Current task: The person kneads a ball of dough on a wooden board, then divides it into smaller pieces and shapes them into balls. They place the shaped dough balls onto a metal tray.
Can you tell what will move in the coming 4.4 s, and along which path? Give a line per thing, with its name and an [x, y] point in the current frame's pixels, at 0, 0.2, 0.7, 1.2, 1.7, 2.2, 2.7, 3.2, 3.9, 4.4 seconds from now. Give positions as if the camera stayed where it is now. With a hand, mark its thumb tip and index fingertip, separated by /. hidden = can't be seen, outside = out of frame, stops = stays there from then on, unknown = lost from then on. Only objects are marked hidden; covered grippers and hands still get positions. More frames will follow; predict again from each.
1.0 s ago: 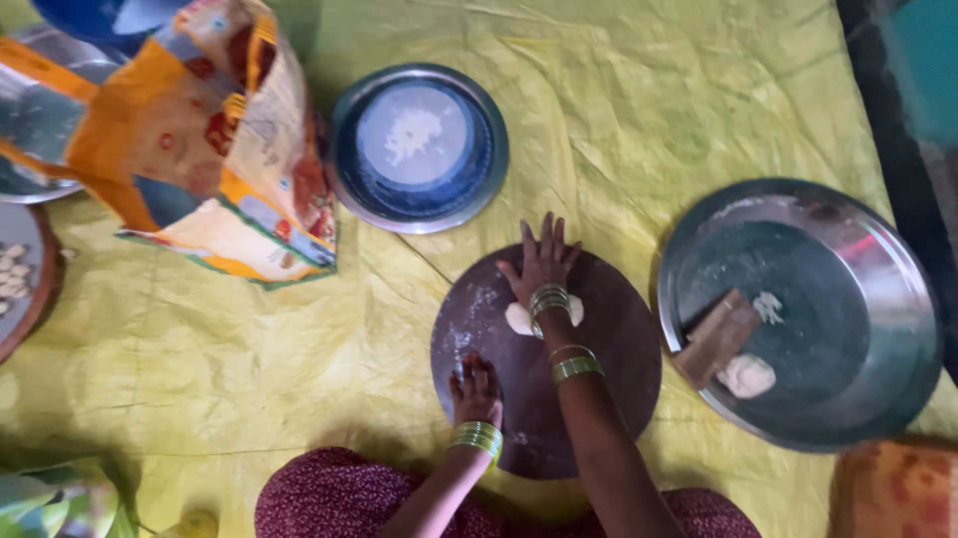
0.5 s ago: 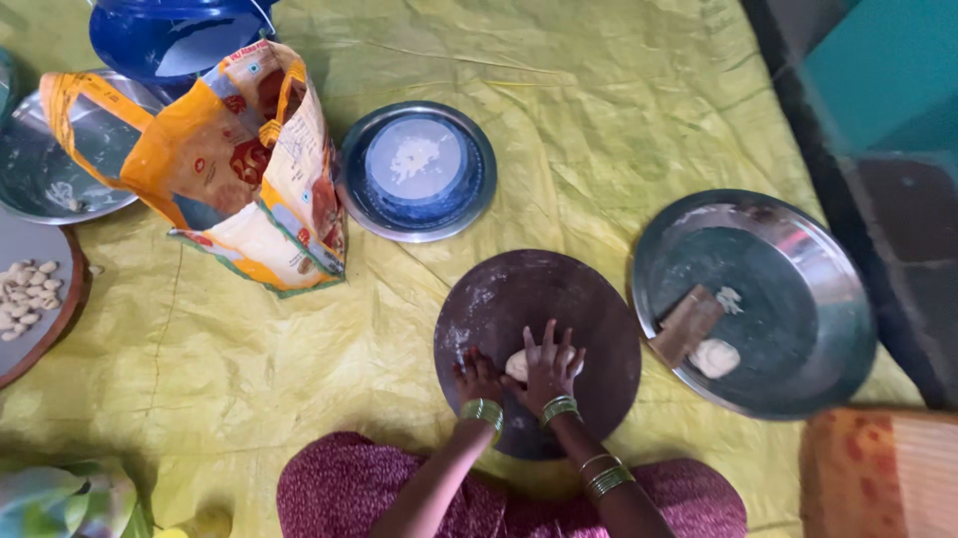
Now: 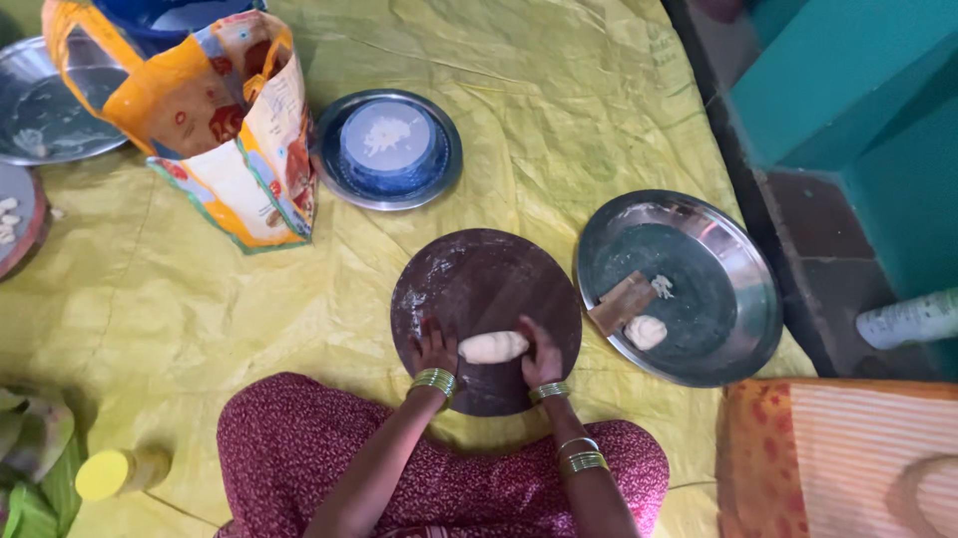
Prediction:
log of pale dough: [493, 347] [495, 344] [468, 349] stops
left hand: [464, 379]/[451, 321] [487, 366]/[482, 322] [498, 343]/[496, 332] [498, 366]/[498, 338] [499, 366]/[498, 348] [499, 371]/[498, 352] [530, 352]/[507, 307] [532, 300]/[505, 272] [506, 275]/[493, 244] [530, 333]/[511, 288]
right hand: [525, 350]/[520, 306] [509, 356]/[517, 311] [493, 351]/[496, 338] [491, 370]/[489, 337] [503, 354]/[508, 345] [542, 348]/[547, 338] [498, 350]/[495, 331] [511, 352]/[497, 327] [506, 358]/[506, 317] [504, 337]/[510, 306]

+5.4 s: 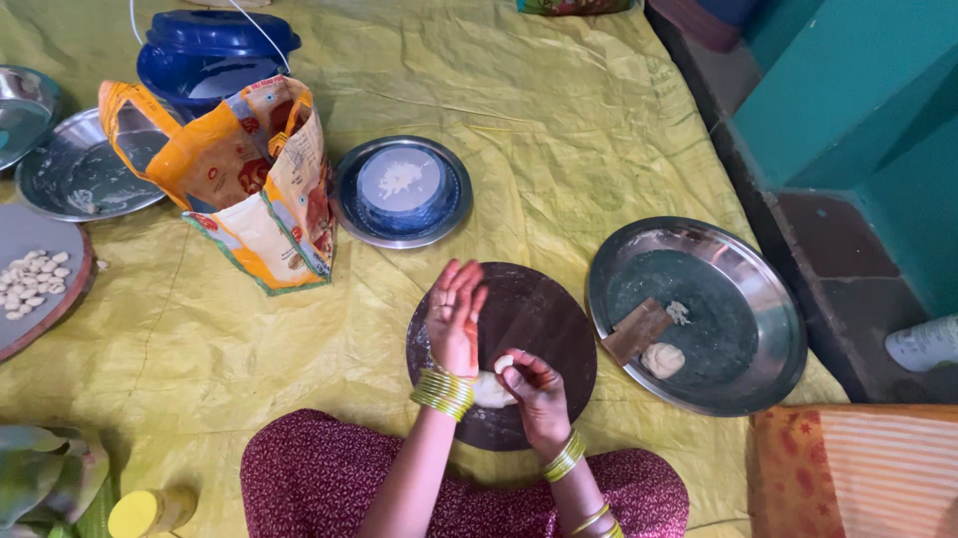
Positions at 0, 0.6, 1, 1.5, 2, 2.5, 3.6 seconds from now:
small piece of dough: [503, 363] [508, 390] [507, 401] [510, 405] [477, 415] [491, 394] hidden
left hand: [459, 294]/[454, 267] [514, 378]/[516, 379] [513, 396]/[516, 394] [516, 402]/[515, 406] [501, 395]/[507, 394] [493, 378]/[505, 373] [475, 340]/[511, 323]
right hand: [511, 372]/[509, 355] [515, 386]/[517, 378] [502, 411]/[503, 392] [509, 407]/[512, 398] [560, 364]/[544, 366] [512, 393]/[521, 387] [479, 421]/[496, 368]

